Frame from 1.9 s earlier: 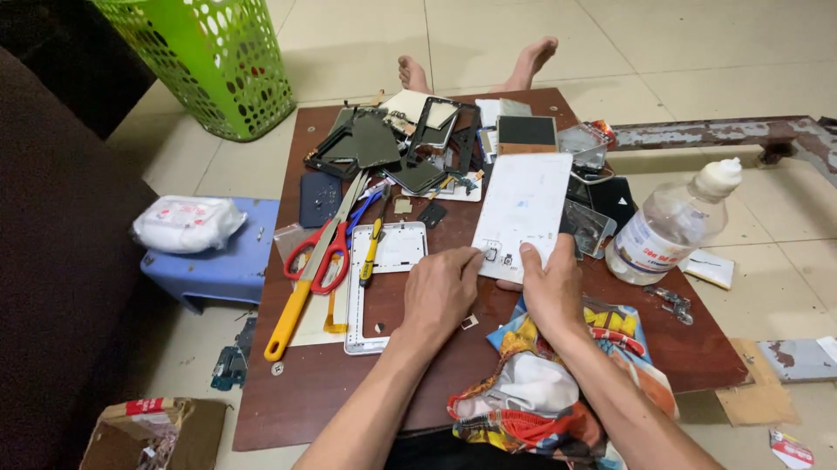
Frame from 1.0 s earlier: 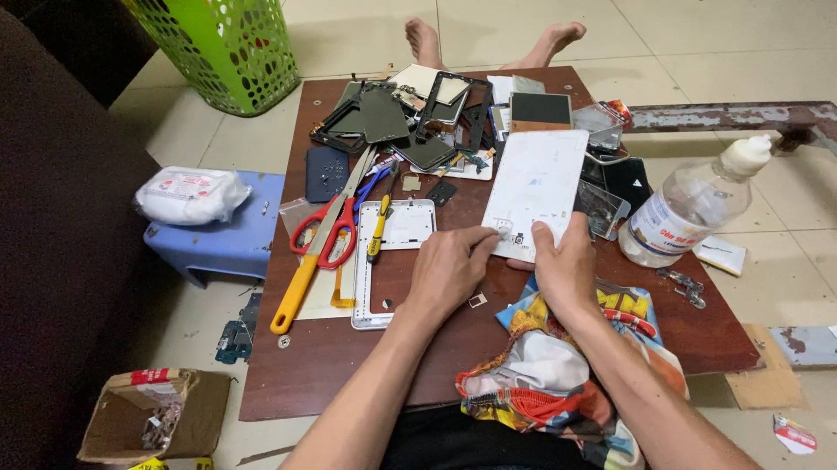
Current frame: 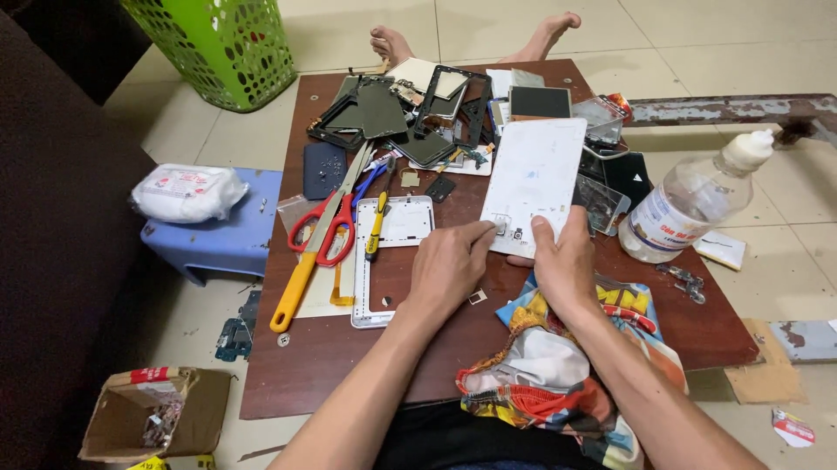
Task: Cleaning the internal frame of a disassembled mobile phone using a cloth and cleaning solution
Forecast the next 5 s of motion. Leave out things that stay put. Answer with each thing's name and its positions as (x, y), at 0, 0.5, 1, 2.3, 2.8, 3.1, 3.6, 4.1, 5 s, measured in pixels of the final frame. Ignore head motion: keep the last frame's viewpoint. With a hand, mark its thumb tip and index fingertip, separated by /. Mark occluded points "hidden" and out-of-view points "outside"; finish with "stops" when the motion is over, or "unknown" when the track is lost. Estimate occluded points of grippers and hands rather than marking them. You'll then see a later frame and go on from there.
left hand: (487, 239)/(492, 227) (484, 237)/(490, 227) (484, 234)/(491, 226) (489, 223)/(497, 226) (479, 220)/(488, 222) (486, 222)/(493, 219) (498, 226)/(503, 227) (491, 220)/(494, 225) (496, 230)/(497, 237)

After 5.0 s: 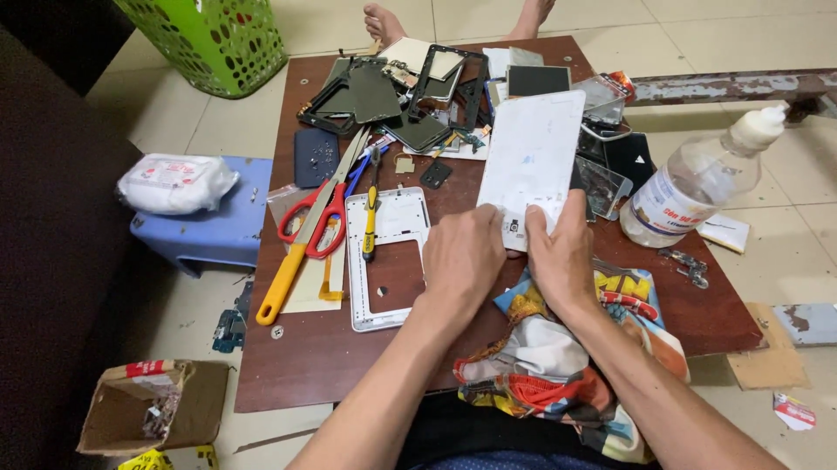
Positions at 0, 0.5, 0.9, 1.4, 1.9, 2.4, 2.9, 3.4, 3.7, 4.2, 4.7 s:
white tablet back cover: (530, 167) (528, 170) (528, 171) (532, 179) (537, 178) (542, 177) (538, 177) (538, 161) (533, 161) (538, 166) (547, 162)
small white cleaning wad: hidden hidden (499, 222) (501, 225) (496, 236) (496, 234) (495, 233) (495, 232) (483, 225) (490, 234) hidden
left hand: (493, 220)/(494, 227) (488, 226)/(490, 235) (491, 240)/(496, 249) (495, 242)/(497, 253) (498, 248)/(493, 240) (486, 239)/(483, 249) (487, 248)/(490, 256) (478, 230)/(485, 238) (467, 223)/(474, 229) (472, 234)/(485, 238) (480, 233)/(486, 235)
right hand: (540, 206)/(545, 200) (541, 209)/(546, 205) (541, 210)/(546, 205) (543, 210)/(552, 207) (535, 212)/(554, 206) (549, 210)/(557, 208) (550, 214)/(560, 209) (538, 211)/(547, 198) (534, 212)/(543, 202) stops

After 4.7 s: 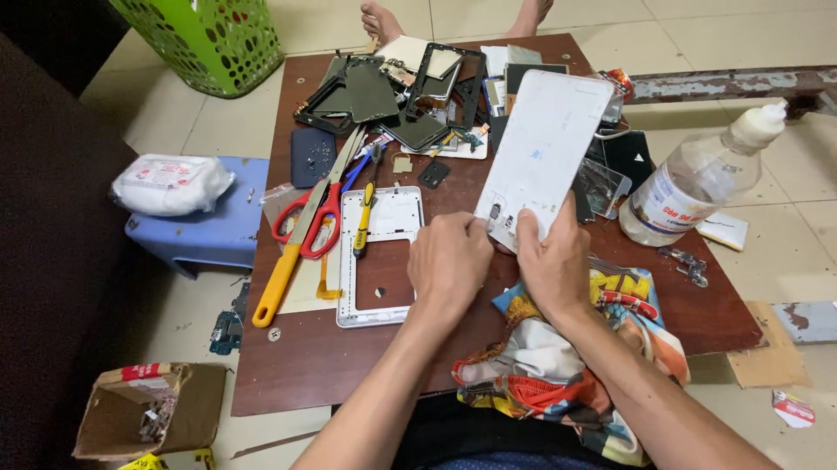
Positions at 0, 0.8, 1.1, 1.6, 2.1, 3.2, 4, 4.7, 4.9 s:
white tablet back cover: (543, 159) (553, 178) (553, 176) (552, 178) (551, 178) (552, 170) (547, 171) (532, 187) (528, 187)
right hand: (530, 211)/(534, 195) (537, 209)/(540, 201) (540, 213)/(542, 202) (536, 212)/(539, 205) (535, 211)/(538, 204) (535, 208)/(539, 198) (532, 209)/(538, 198) (497, 233)/(506, 191) (483, 235)/(483, 217)

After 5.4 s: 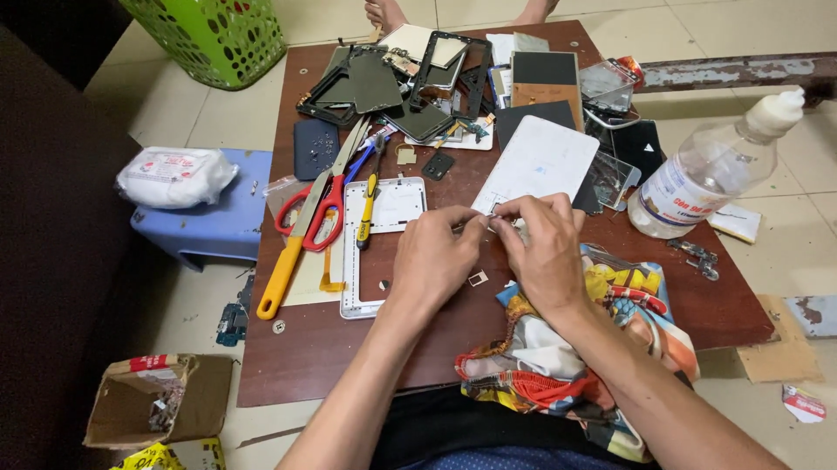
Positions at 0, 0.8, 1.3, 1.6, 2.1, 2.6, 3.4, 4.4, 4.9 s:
white tablet back cover: (535, 178) (533, 175) (532, 177) (527, 181) (516, 187) stops
left hand: (478, 225)/(485, 222) (474, 218)/(473, 224) (473, 223)/(480, 227) (470, 226)/(472, 218) (477, 241)/(476, 241) (466, 231)/(463, 229) (467, 235)/(468, 244) (461, 232)/(463, 241) (473, 234)/(472, 232)
right hand: (494, 219)/(495, 214) (497, 222)/(504, 202) (503, 221)/(503, 203) (506, 228)/(503, 208) stops

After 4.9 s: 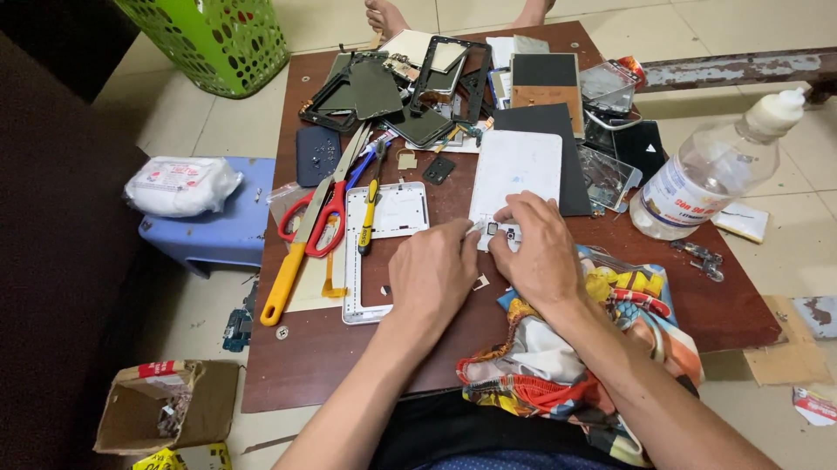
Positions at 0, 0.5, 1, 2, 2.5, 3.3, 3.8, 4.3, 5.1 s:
small white cleaning wad: (476, 227) hidden hidden (471, 219) (470, 216) (470, 212) (470, 224) (471, 207) (482, 184)
left hand: (472, 239)/(471, 236) (469, 239)/(469, 240) (468, 235)/(463, 237) (466, 234)/(465, 240) (462, 247)/(466, 250) (459, 234)/(462, 238) (457, 248)/(463, 249) (458, 233)/(462, 235) (473, 200)/(473, 209)

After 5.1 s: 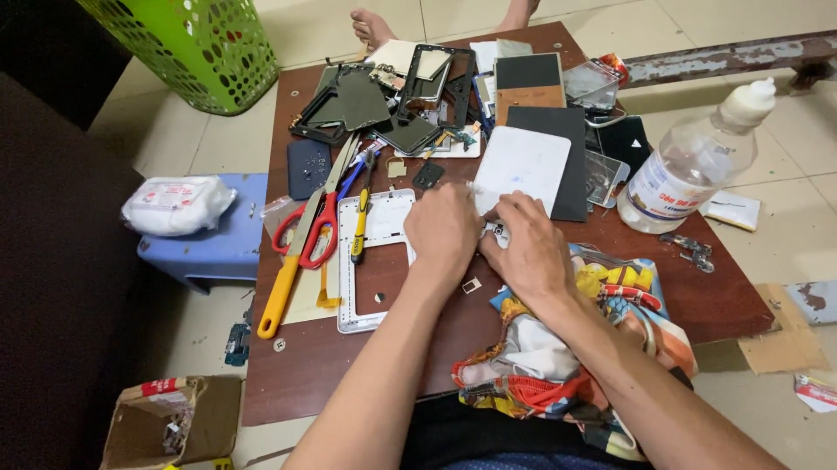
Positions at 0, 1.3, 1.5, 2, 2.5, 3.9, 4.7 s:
left hand: (463, 203)/(463, 212) (460, 211)/(462, 219) (463, 221)/(464, 231) (460, 219)/(463, 223) (458, 227)/(459, 234) (464, 238)/(465, 249) (477, 242)/(469, 247)

